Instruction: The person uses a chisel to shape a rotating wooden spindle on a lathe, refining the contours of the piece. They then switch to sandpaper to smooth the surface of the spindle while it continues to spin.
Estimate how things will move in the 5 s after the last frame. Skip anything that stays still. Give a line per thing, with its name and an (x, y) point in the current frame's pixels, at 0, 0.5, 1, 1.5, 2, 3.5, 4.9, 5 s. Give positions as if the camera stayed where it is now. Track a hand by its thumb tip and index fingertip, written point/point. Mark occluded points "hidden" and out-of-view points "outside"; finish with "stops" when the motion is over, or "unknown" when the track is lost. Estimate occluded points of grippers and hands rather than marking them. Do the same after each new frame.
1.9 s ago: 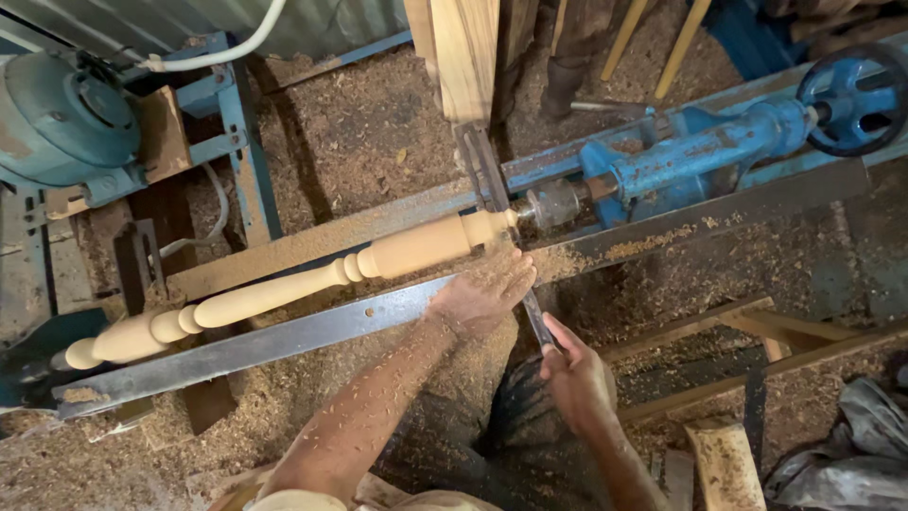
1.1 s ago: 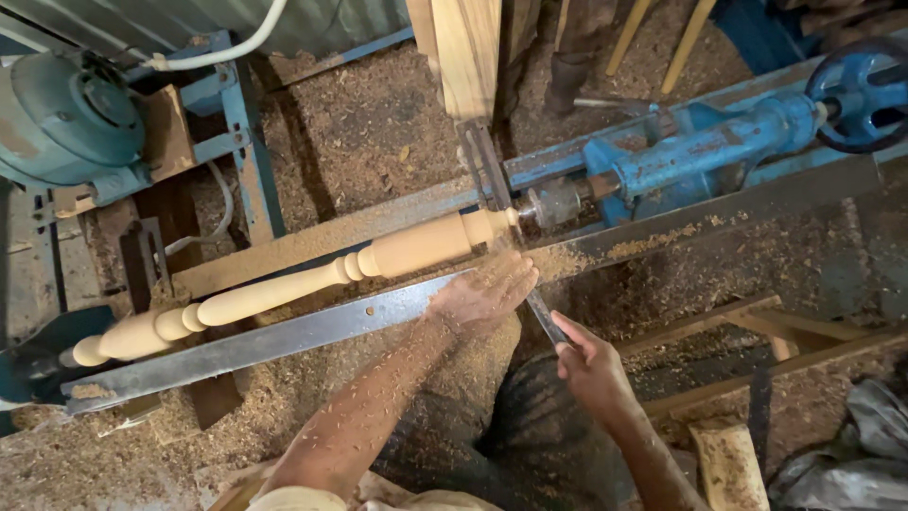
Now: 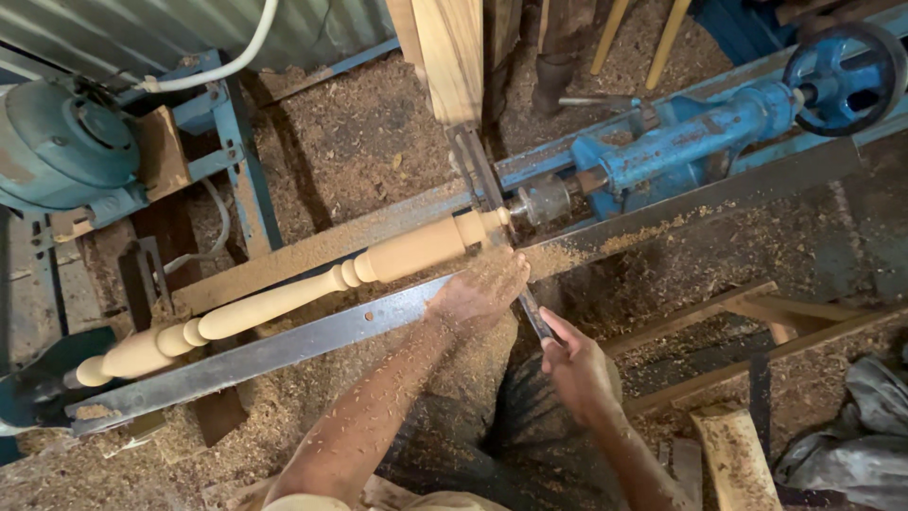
wide steel gouge: (532, 311) (526, 313) (521, 315) (520, 317) (525, 360) (634, 467) stops
left hand: (505, 299)/(524, 270) (502, 297)/(522, 267) (503, 296)/(520, 265) (510, 292)/(534, 262) (525, 381)/(524, 363) (496, 311)/(505, 287) stops
right hand: (548, 344)/(547, 312) (538, 347)/(537, 314) (529, 351)/(532, 316) (526, 353)/(532, 322) (567, 401)/(546, 354) (533, 385)/(533, 345) stops

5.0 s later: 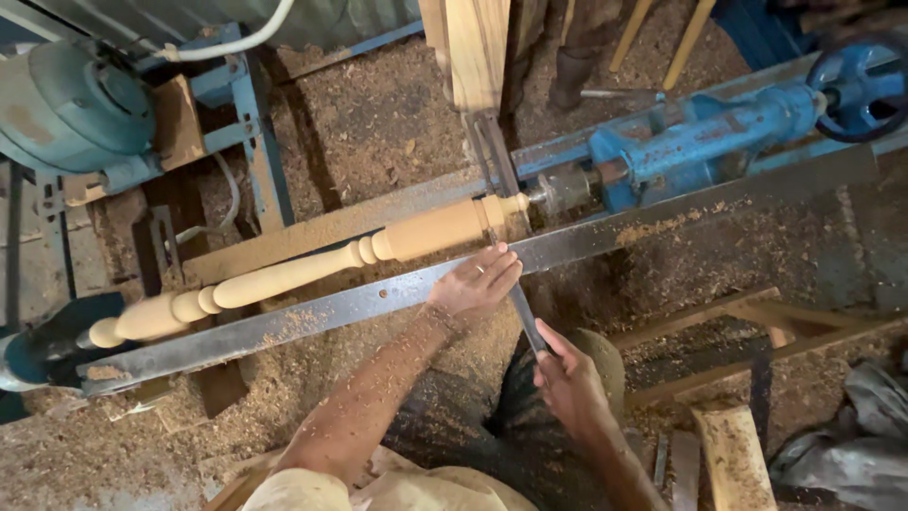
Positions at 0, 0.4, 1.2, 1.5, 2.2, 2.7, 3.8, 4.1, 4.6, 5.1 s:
right hand: (539, 356)/(538, 320) (541, 357)/(539, 323) (520, 363)/(526, 327) (534, 362)/(535, 325) (537, 358)/(537, 326) (524, 367)/(530, 332) (529, 366)/(533, 331) (542, 365)/(544, 329) (544, 355)/(541, 319) (548, 355)/(546, 319)

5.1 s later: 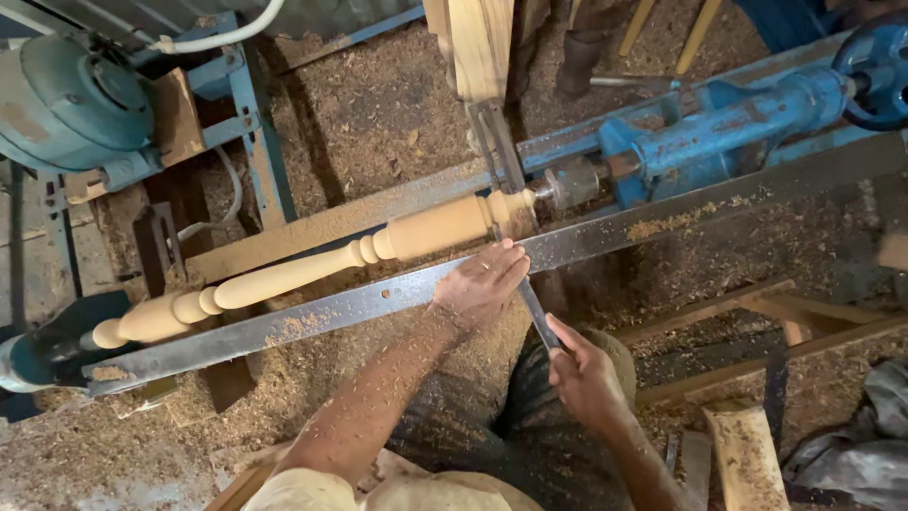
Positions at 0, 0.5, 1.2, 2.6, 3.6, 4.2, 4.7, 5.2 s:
long dark steel chisel: (535, 309) (535, 314) (637, 465) hidden hidden hidden hidden hidden
thin shiny flat chisel: (671, 456) (671, 456) (671, 456) (536, 320) (535, 304) (544, 283) (550, 290) (544, 277)
left hand: (511, 288)/(524, 260) (509, 292)/(524, 265) (535, 402)/(542, 376) (495, 304)/(533, 280) (497, 290)/(515, 254) (500, 291)/(517, 245) (504, 289)/(526, 256) (502, 287)/(523, 241)
right hand: (556, 357)/(554, 319) (553, 360)/(549, 325) outside (555, 368)/(556, 341) (557, 336)/(551, 302) (582, 308)/(568, 285) (577, 324)/(570, 294) (581, 296)/(568, 273)

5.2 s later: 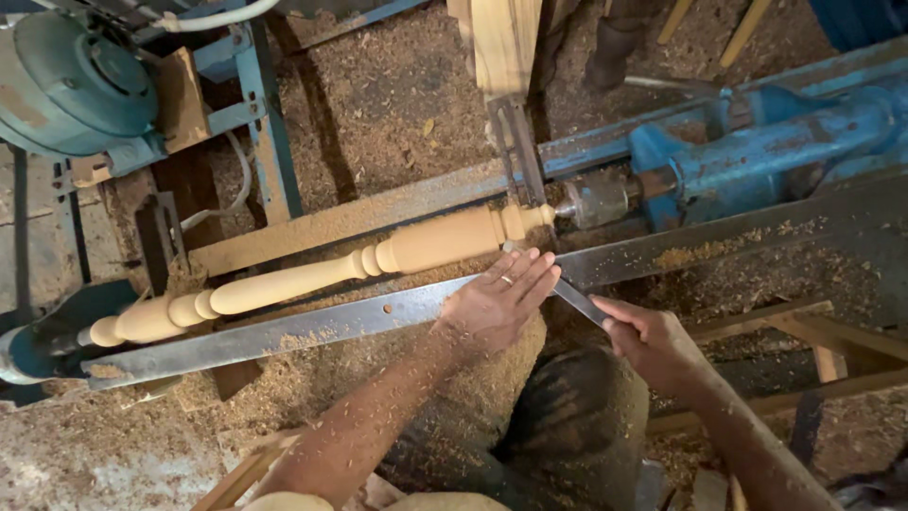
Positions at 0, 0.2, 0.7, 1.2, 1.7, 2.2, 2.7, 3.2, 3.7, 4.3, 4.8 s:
thin shiny flat chisel: (572, 295) (572, 295) (555, 320) (550, 335) (562, 316) (542, 330) (522, 335) (507, 317) (519, 319) (551, 323) (560, 314)
left hand: (527, 315)/(554, 269) (527, 315)/(554, 270) (540, 316)/(539, 276) (538, 326)/(548, 290) (544, 326)/(550, 282) (542, 315)/(538, 280) (534, 309)/(526, 278) (523, 321)/(522, 289) (530, 323)/(527, 289) (535, 335)/(538, 288) (538, 334)/(550, 282)
right hand: (611, 327)/(599, 297) (611, 328)/(597, 296) (577, 353)/(575, 320) (546, 371)/(551, 350) (574, 356)/(572, 321) (543, 360)/(544, 328) (514, 359)/(525, 330) (484, 355)/(491, 327) (510, 363)/(518, 333) (551, 360)/(550, 332) (572, 352)/(566, 323)

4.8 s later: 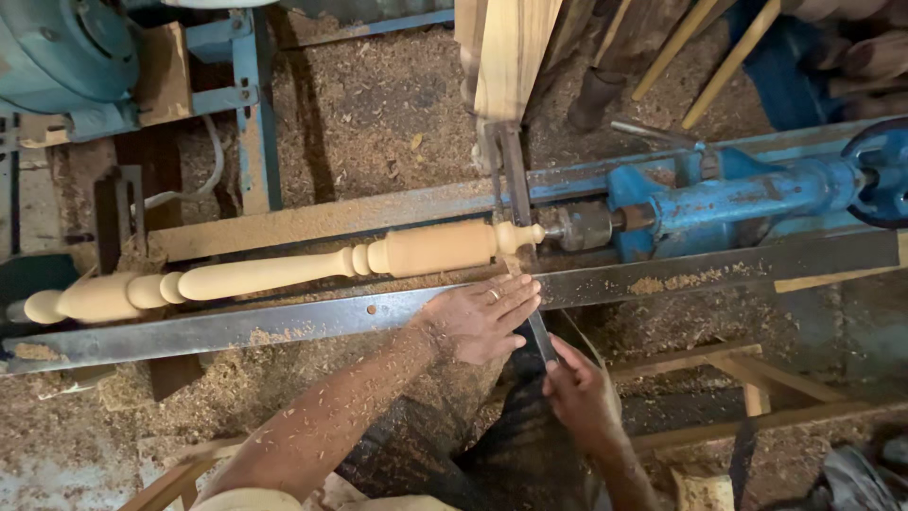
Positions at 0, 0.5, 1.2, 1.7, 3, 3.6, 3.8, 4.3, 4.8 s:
long dark steel chisel: hidden hidden hidden hidden hidden hidden hidden (608, 508) outside
thin shiny flat chisel: (539, 329) (551, 321) (563, 308) (552, 315) (503, 352) (564, 336) (575, 337) outside (634, 510)
left hand: (522, 345)/(537, 296) (514, 342)/(541, 296) (517, 337)/(543, 293) (524, 336)/(537, 292) (522, 331)/(520, 291) (536, 342)/(547, 300) (545, 339)/(562, 301) (549, 490)/(552, 458) (499, 445)/(506, 409)
right hand: (550, 365)/(546, 338) (566, 360)/(559, 331) (584, 329)/(574, 308) (568, 346)/(564, 323) (489, 373)/(500, 352) (555, 360)/(560, 339) (562, 366)/(569, 343) outside outside

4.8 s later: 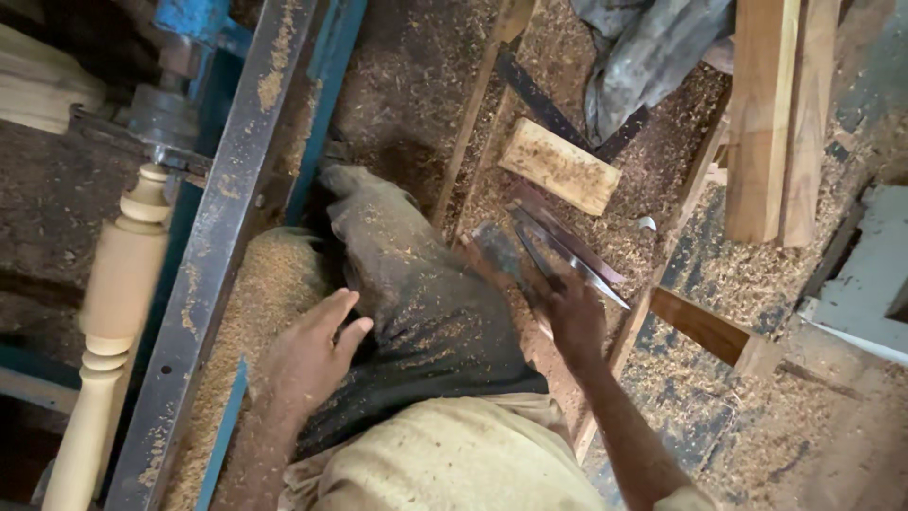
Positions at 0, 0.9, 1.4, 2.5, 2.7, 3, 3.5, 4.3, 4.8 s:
long dark steel chisel: (536, 255) (312, 194) (306, 239) (299, 236) (300, 237) (296, 235) stops
left hand: (367, 322)/(352, 292) (378, 262)/(384, 254) (249, 249)/(234, 221) (257, 247)/(235, 209) (259, 246)/(237, 210) (255, 250)/(234, 211) stops
right hand: (546, 302)/(540, 282) (370, 285)/(353, 258) (368, 263)/(362, 251) (354, 261)/(341, 232) (354, 262)/(339, 232) (355, 258)/(339, 228) (351, 267)/(339, 237) (350, 254)/(337, 225) (343, 266)/(331, 235)

